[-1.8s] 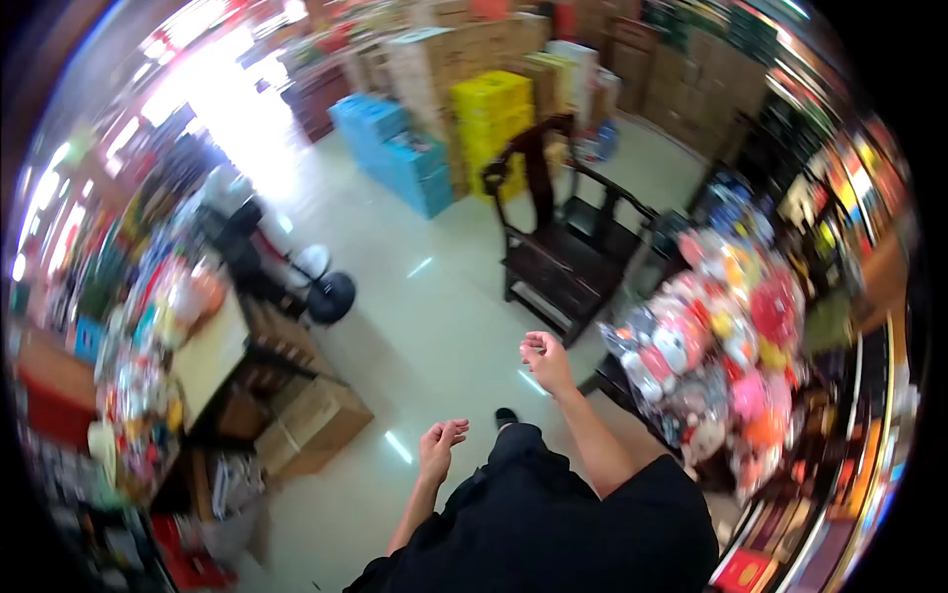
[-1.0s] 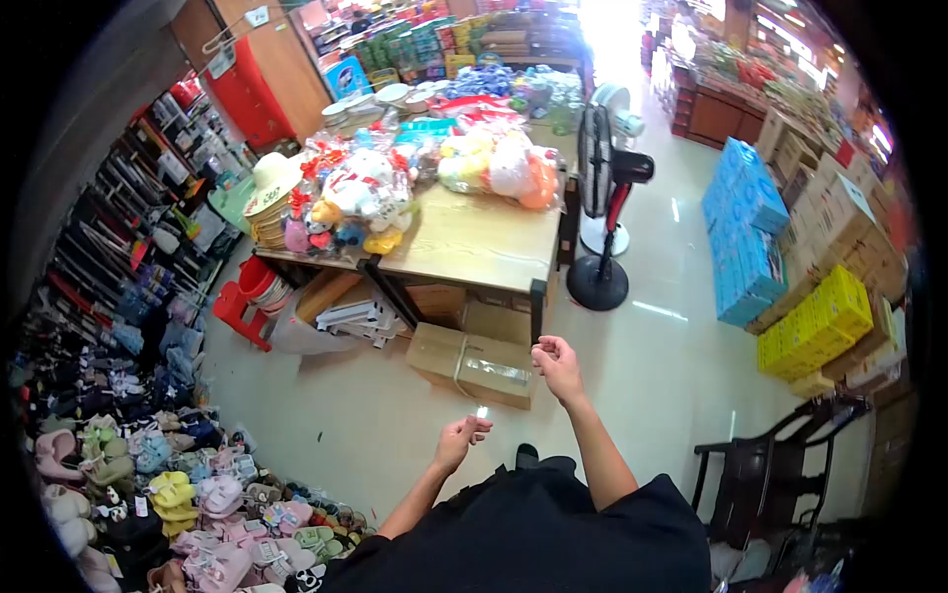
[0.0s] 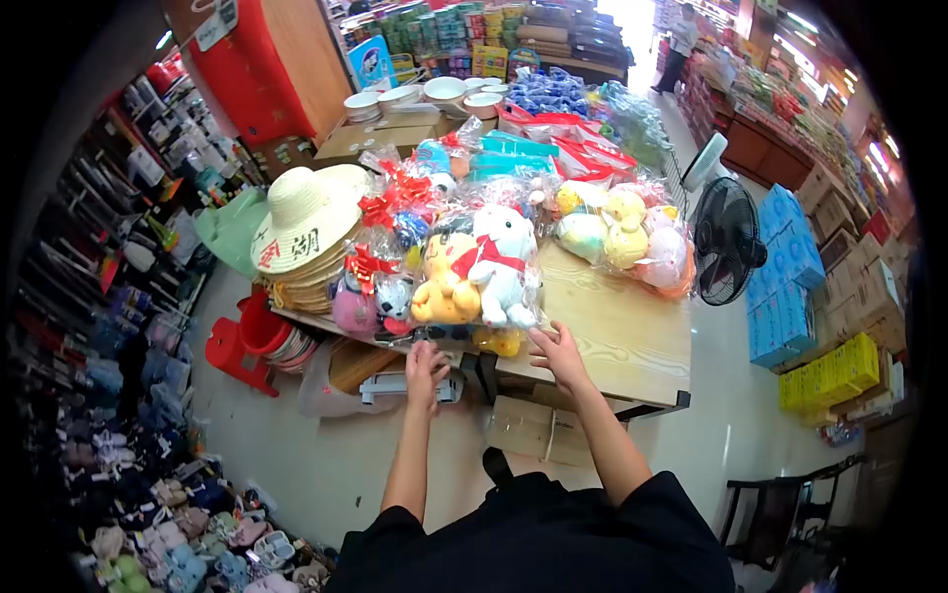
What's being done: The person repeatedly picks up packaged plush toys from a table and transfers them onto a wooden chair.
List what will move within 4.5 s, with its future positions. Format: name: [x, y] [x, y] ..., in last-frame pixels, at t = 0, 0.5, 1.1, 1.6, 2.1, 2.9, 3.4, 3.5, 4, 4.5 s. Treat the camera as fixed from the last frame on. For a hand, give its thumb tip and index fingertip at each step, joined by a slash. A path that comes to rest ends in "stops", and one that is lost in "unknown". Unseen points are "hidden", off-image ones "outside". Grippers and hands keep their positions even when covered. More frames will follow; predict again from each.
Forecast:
bag with white and yellow plush toys: [477, 271] [485, 269] [648, 390] [775, 557] outside hidden hidden hidden hidden hidden
left hand: [423, 347]/[424, 341] [430, 310]/[430, 297] [562, 434]/[572, 410] [729, 549]/[739, 539] outside unknown
right hand: [535, 332]/[546, 325] [535, 319]/[535, 307] [674, 465]/[679, 442] outside outside unknown

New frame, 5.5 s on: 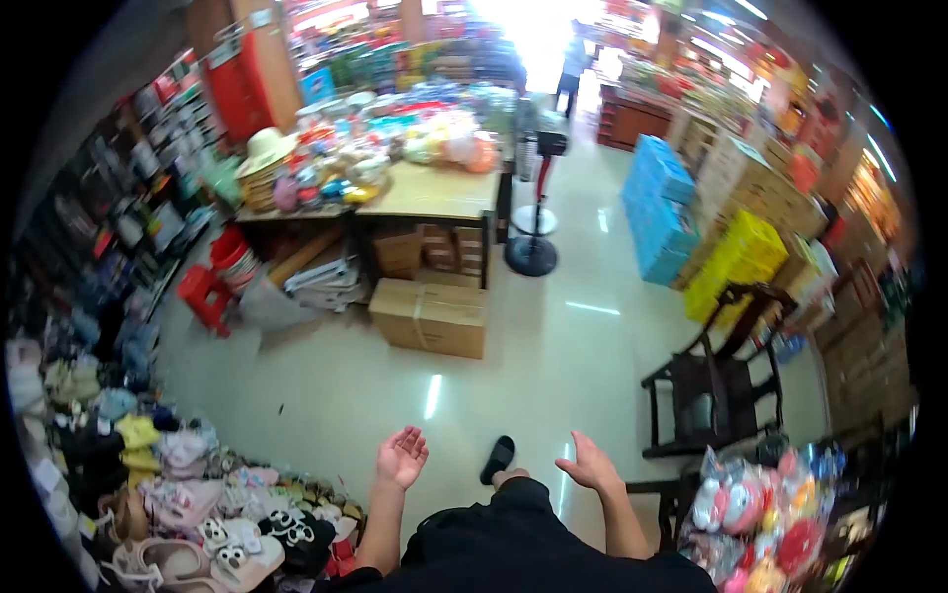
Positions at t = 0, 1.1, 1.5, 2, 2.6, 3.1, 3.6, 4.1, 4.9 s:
bag of brown and white plush dogs with red bow: [360, 163] [360, 163] [360, 163] [360, 165] [359, 163] [363, 151] [377, 140] [378, 125] [375, 126]
left hand: [402, 432]/[410, 429] [295, 301]/[301, 302] [309, 212]/[314, 216] [330, 164]/[327, 173] [328, 172]/[332, 170] [337, 166]/[346, 162] [345, 154]/[357, 148] [336, 145]/[337, 139] [334, 143]/[342, 136]
right hand: [560, 462]/[577, 433] [367, 247]/[377, 230] [352, 200]/[366, 192] [362, 177]/[374, 180] [352, 171]/[363, 169] [357, 162]/[367, 150] [364, 152]/[379, 143] [373, 128]/[387, 123] [359, 131]/[377, 122]

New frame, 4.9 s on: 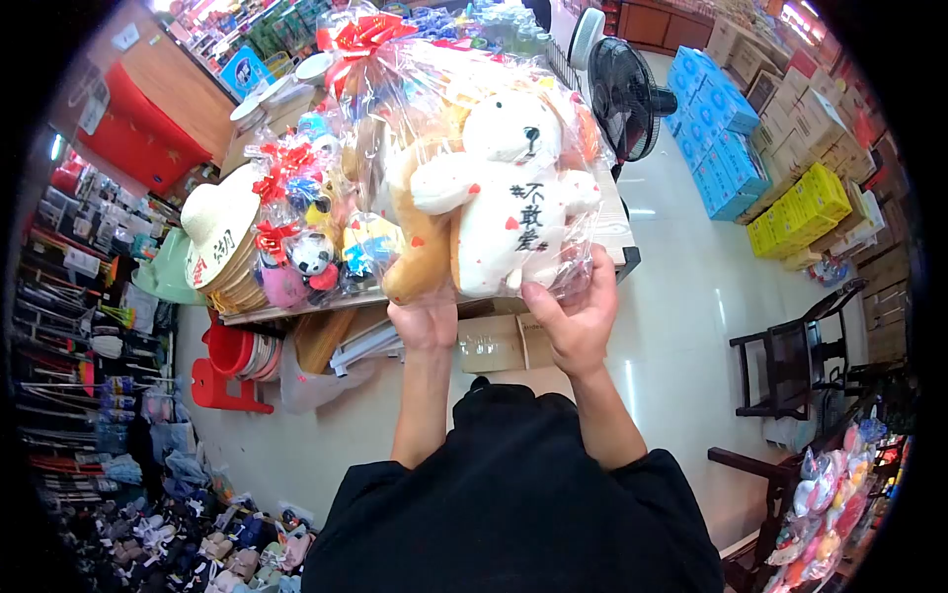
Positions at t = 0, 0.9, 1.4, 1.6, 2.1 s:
bag of brown and white plush dogs with red bow: [477, 181] [464, 185] [453, 199] [441, 233] [453, 246]
left hand: [400, 269]/[408, 236] [440, 318]/[403, 286] [402, 313]/[405, 264] [396, 314]/[413, 265] [406, 318]/[413, 269]
right hand: [531, 290]/[566, 242] [571, 242]/[573, 208] [569, 277]/[592, 231] [575, 282]/[596, 237] [576, 270]/[580, 229]

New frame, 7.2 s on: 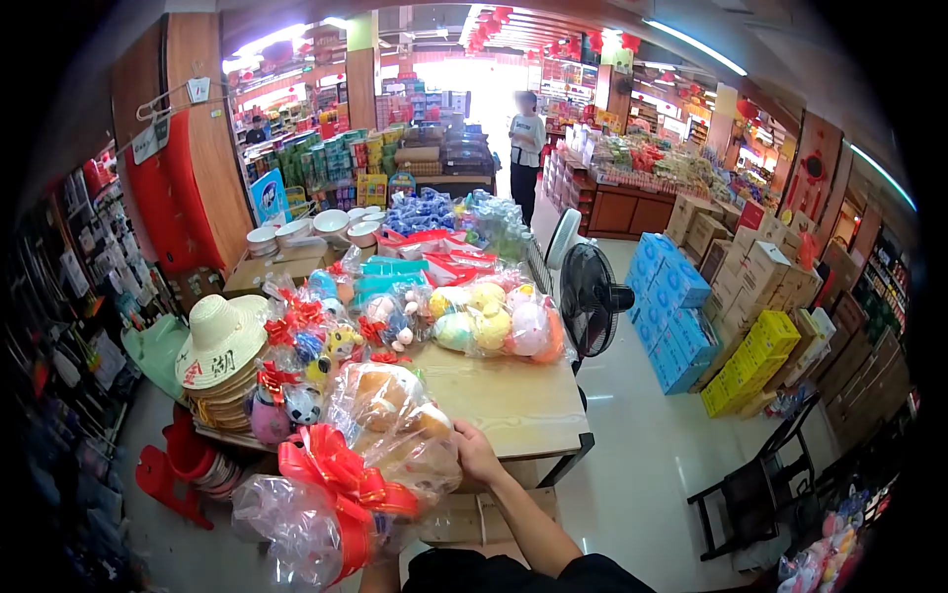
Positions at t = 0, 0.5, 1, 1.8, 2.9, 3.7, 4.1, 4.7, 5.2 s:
bag of brown and white plush dogs with red bow: [373, 452] [370, 448] [397, 431] [620, 497] [785, 541] [806, 560] [828, 567] hidden hidden
right hand: [446, 430]/[434, 422] [428, 425]/[418, 419] [467, 444]/[467, 438] [700, 555]/[704, 548] [803, 582]/[805, 583] [812, 591]/[810, 592] unknown

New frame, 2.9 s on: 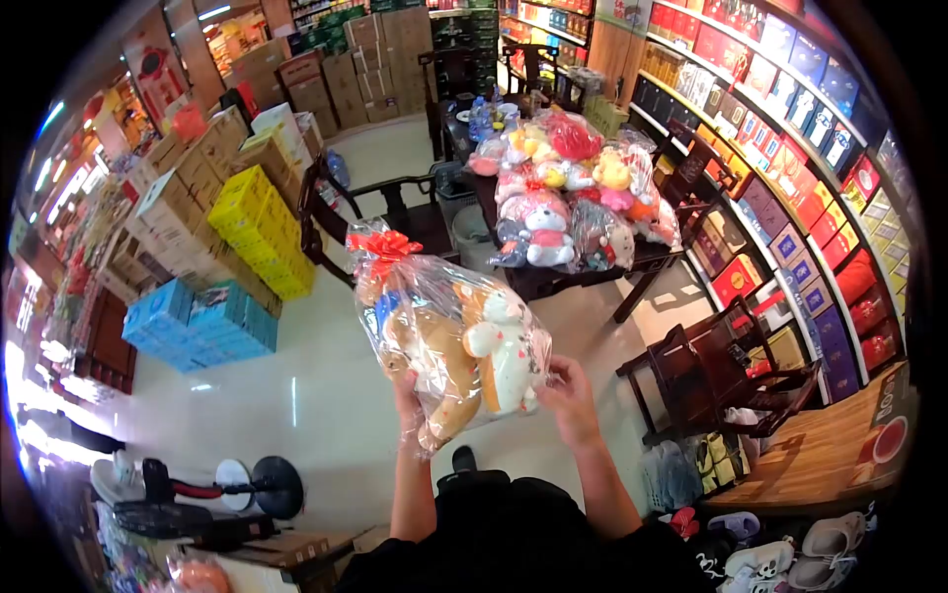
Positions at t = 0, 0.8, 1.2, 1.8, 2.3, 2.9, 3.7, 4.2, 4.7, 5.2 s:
bag of brown and white plush dogs with red bow: [449, 344] [518, 218] [562, 157] [604, 112] [590, 134] [562, 170] [550, 177] [544, 184] stops
left hand: [407, 369]/[431, 346] [508, 229]/[502, 229] [545, 160]/[530, 157] [588, 112]/[574, 109] [569, 142]/[558, 139] [542, 181]/[528, 173] [525, 194]/[508, 192] [431, 292]/[422, 297] [402, 550]/[399, 555] outside
right hand: [539, 386]/[546, 359] [572, 262]/[572, 257] [597, 188]/[596, 188] [626, 140]/[628, 141] [611, 163]/[618, 161] [589, 205]/[591, 203] [586, 211]/[589, 209] [536, 255]/[539, 253] [434, 464]/[413, 455] outside

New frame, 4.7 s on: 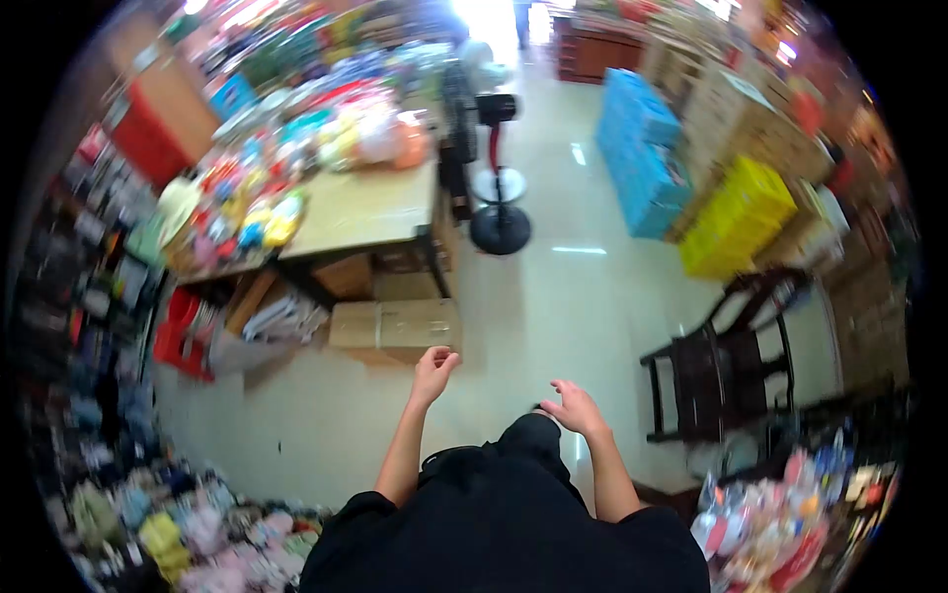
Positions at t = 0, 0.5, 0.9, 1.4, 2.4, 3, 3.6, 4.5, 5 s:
bag with Minion and green-hatted plush: [273, 216] [273, 216] [273, 216] [273, 216] [286, 230] [412, 288] [549, 475] [726, 587] [788, 585]
left hand: [456, 357]/[450, 352] [340, 397]/[341, 401] [268, 348]/[266, 354] [246, 277]/[246, 280] [258, 249]/[257, 249] [349, 296]/[349, 287] [487, 429]/[510, 424] [700, 559]/[710, 555] [771, 570]/[777, 563]
right hand: [545, 407]/[555, 387] [386, 360]/[390, 342] [315, 316]/[322, 304] [271, 251]/[287, 239] [287, 259]/[296, 254] [390, 346]/[414, 343] [479, 500]/[493, 515] outside outside

